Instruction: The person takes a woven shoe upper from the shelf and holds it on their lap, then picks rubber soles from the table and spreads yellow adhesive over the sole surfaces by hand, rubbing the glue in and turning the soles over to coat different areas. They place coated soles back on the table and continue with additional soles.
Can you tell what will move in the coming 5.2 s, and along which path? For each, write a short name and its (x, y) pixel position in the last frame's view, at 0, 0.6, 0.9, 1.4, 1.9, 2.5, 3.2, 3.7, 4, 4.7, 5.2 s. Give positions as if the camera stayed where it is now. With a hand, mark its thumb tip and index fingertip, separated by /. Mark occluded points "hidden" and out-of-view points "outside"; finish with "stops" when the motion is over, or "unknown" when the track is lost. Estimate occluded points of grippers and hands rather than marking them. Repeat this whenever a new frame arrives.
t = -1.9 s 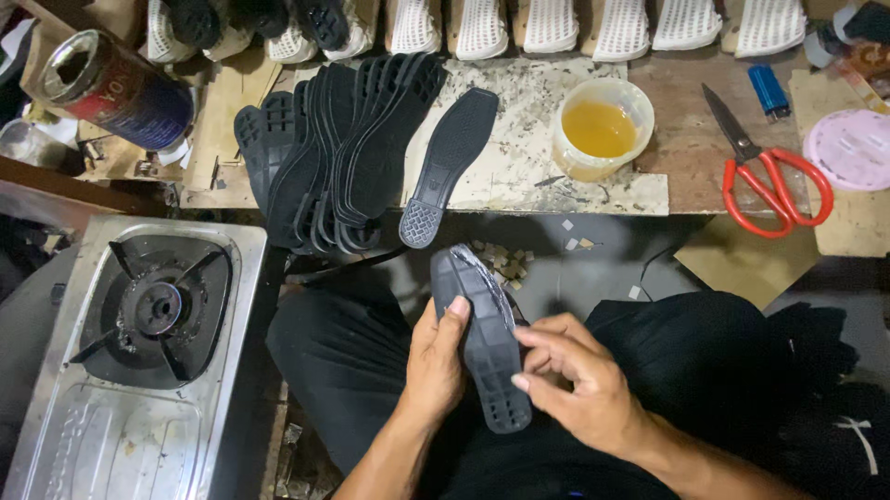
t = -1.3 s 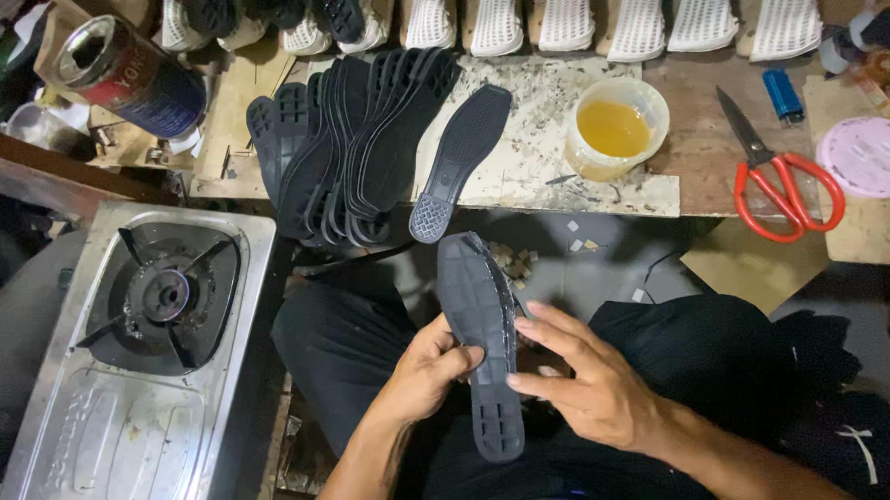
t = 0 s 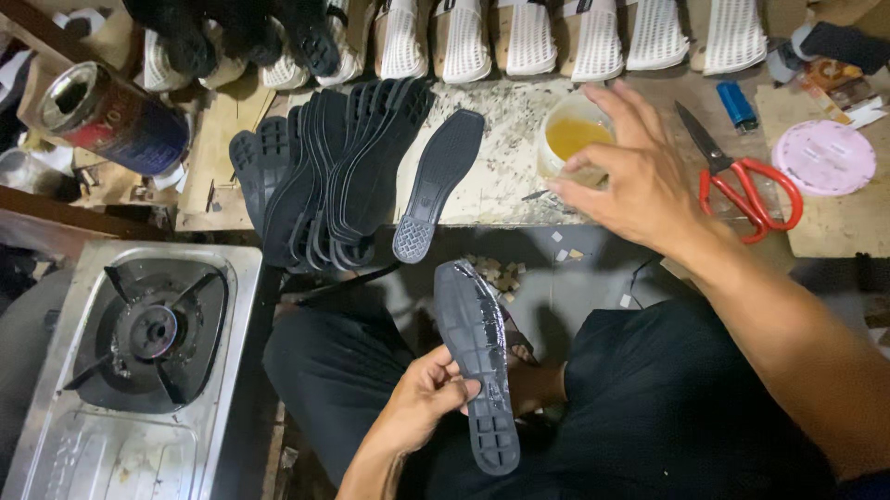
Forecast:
black rubber shoe sole: (480, 364) (471, 345) (472, 326) (479, 322) (437, 288) (509, 372) (464, 367) (488, 374) (503, 382) (494, 367) (494, 364)
left hand: (480, 385)/(492, 354) (469, 377)/(478, 335) (471, 363)/(481, 317) (469, 355)/(481, 305) (470, 335)/(454, 289) (501, 399)/(503, 336) (458, 385)/(459, 331) (478, 382)/(487, 316) (490, 402)/(509, 337) (488, 379)/(497, 331) (487, 376)/(497, 332)
right hand: (556, 190)/(572, 169) (555, 178)/(579, 134) (565, 251)/(560, 245) (546, 355)/(513, 349) (526, 376)/(510, 349) (516, 331)/(500, 270) (569, 169)/(595, 162) (524, 343)/(487, 329) (556, 308)/(518, 292) (532, 339)/(490, 330) (533, 326)/(479, 327)

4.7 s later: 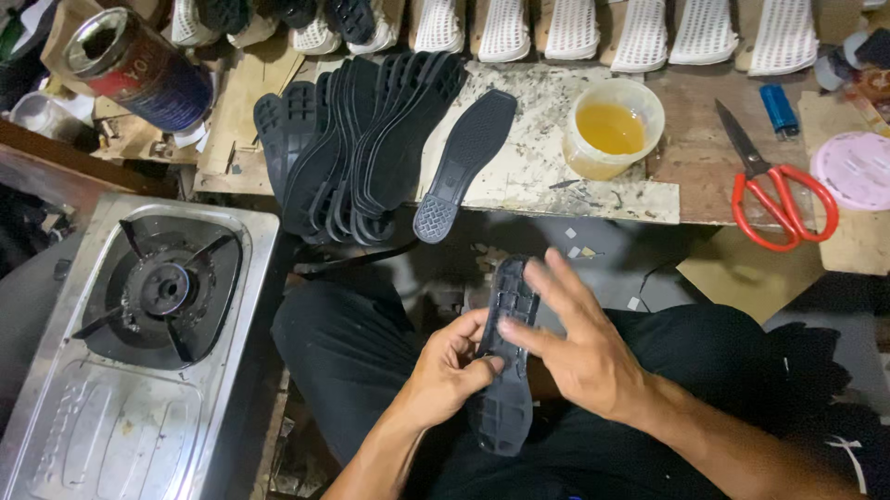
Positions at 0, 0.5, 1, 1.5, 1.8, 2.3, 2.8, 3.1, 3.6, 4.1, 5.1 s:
black rubber shoe sole: (506, 356) (506, 353) (490, 356) (485, 347) (502, 349) (507, 349) (487, 294) (472, 286) (471, 346) (468, 376) (467, 393)
left hand: (499, 368)/(512, 320) (498, 365)/(512, 322) (493, 390)/(491, 324) (483, 389)/(495, 321) (492, 392)/(512, 322) (493, 389)/(509, 311) (492, 341)/(488, 269) (487, 323)/(472, 261) (434, 341)/(488, 321) (417, 330)/(501, 314) (399, 348)/(496, 316)
right hand: (548, 331)/(508, 318) (551, 318)/(498, 314) (578, 168)/(599, 111) (587, 246)/(587, 244) (552, 339)/(509, 327) (554, 356)/(524, 352) (543, 357)/(512, 346) (536, 379)/(499, 382) (554, 343)/(559, 253) (531, 324)/(513, 274) (504, 365)/(493, 324)

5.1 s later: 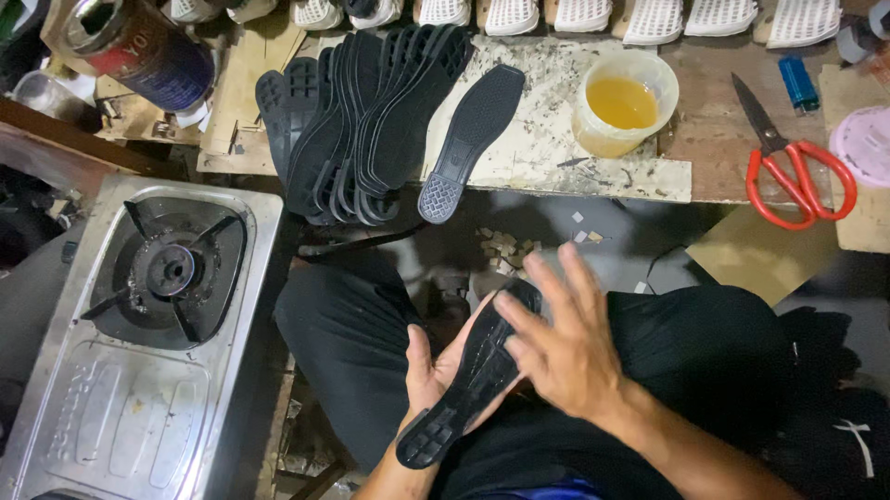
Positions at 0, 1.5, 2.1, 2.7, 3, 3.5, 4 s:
black rubber shoe sole: (473, 372) (458, 307) (544, 208) outside outside outside outside
black rubber shoe sole: (471, 140) (471, 140) (471, 140) (471, 140) (471, 140) (472, 132) (455, 279)
left hand: (404, 327)/(502, 296) (374, 280)/(417, 215) (456, 270)/(491, 253) (537, 310)/(532, 278) (535, 313)/(536, 287) (547, 322)/(543, 287) (437, 279)/(483, 246)
right hand: (511, 344)/(499, 304) (486, 405)/(489, 337) (605, 257)/(652, 143) outside (392, 2)/outside (458, 207)/(409, 164) (505, 379)/(473, 354)

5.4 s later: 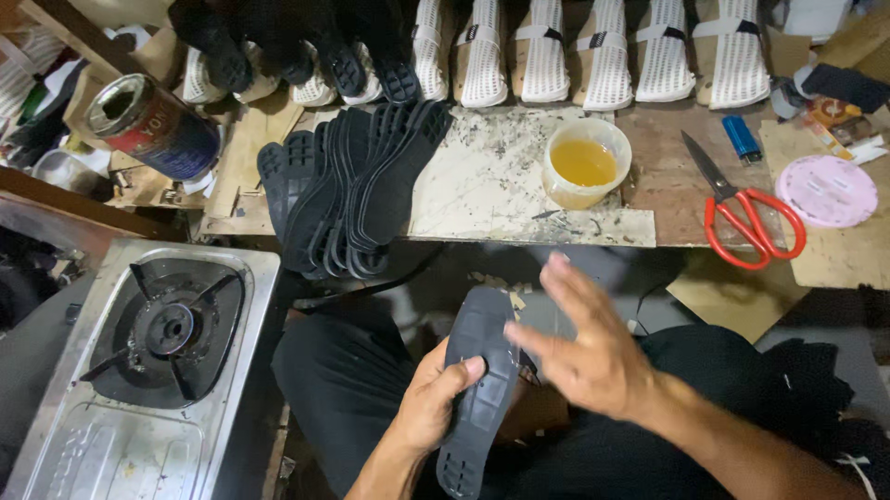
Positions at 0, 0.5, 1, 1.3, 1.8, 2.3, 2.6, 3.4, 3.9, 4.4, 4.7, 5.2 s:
black rubber shoe sole: (478, 389) (471, 369) (467, 366) (486, 382) (473, 366) (469, 331) (469, 337) (480, 328) (479, 329) (458, 301) (476, 311) (514, 386)
left hand: (478, 363)/(498, 345) (464, 341)/(480, 323) (453, 330)/(473, 316) (477, 352)/(499, 333) (454, 323)/(475, 310) (480, 363)/(489, 333) (479, 371)/(488, 350) (481, 361)/(495, 321) (481, 348)/(497, 317) (473, 319)/(477, 296) (497, 363)/(499, 322) (504, 403)/(520, 363)
right hand: (545, 349)/(509, 334) (534, 380)/(505, 379) (538, 347)/(524, 314) (514, 351)/(495, 296) (503, 423)/(482, 384) (518, 363)/(513, 310) (555, 194)/(574, 147) (538, 378)/(505, 377) (533, 362)/(507, 362) (525, 389)/(499, 384) (537, 355)/(547, 281) (537, 341)/(529, 266)

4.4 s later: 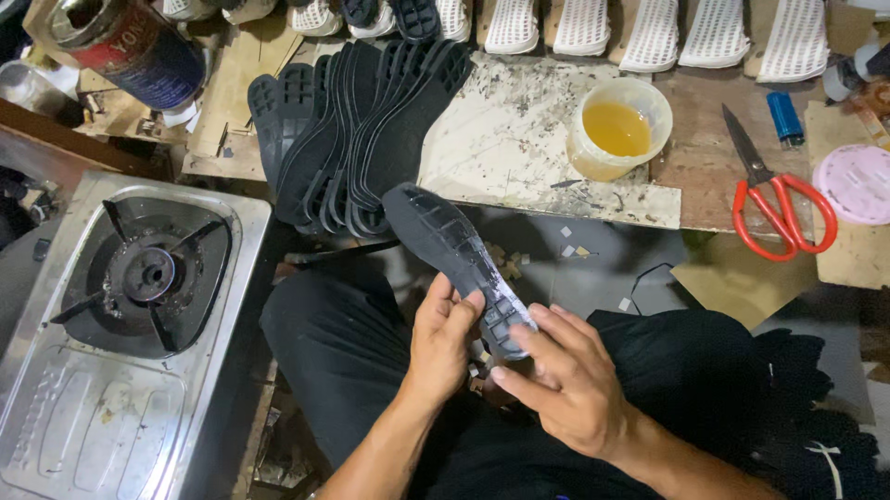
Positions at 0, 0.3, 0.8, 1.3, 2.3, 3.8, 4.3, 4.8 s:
black rubber shoe sole: (463, 271) (481, 282) (516, 365) (487, 356) (506, 367) (502, 348) (495, 344) (473, 337)
left hand: (480, 292)/(485, 268) (502, 340)/(506, 297) (505, 380)/(524, 340) (485, 357)/(493, 310) (497, 369)/(520, 314) (484, 380)/(509, 317) (477, 372)/(499, 310) (459, 358)/(482, 320)
right hand: (528, 368)/(503, 362) (544, 335)/(562, 258) (549, 321)/(549, 241) (581, 179)/(612, 126) (579, 296)/(538, 274) (565, 318)/(527, 305) (546, 336)/(498, 330) (601, 186)/(604, 150)

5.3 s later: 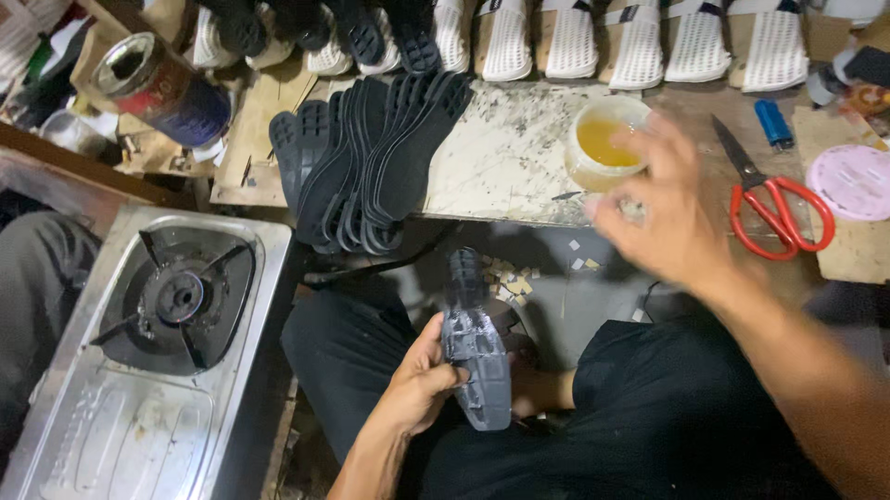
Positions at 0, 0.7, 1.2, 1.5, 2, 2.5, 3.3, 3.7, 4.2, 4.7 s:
black rubber shoe sole: (474, 340) (472, 312) (476, 308) (464, 299) (468, 302) (492, 315) (507, 386) (483, 105) outside (440, 1)
left hand: (462, 378)/(472, 312) (466, 355)/(469, 285) (474, 343)/(473, 281) (465, 337)/(462, 275) (466, 335)/(464, 276) (487, 360)/(495, 288) (463, 405)/(507, 361) (420, 298)/(424, 255) (440, 310)/(451, 275) (451, 310)/(462, 276)
right hand: (589, 219)/(603, 211) (552, 374)/(522, 372) (540, 361)/(520, 347) (528, 375)/(500, 364) (555, 354)/(512, 357) (553, 355)/(507, 352) (600, 377)/(531, 325) (549, 166)/(572, 51) (463, 54)/outside (423, 181)/(382, 141)

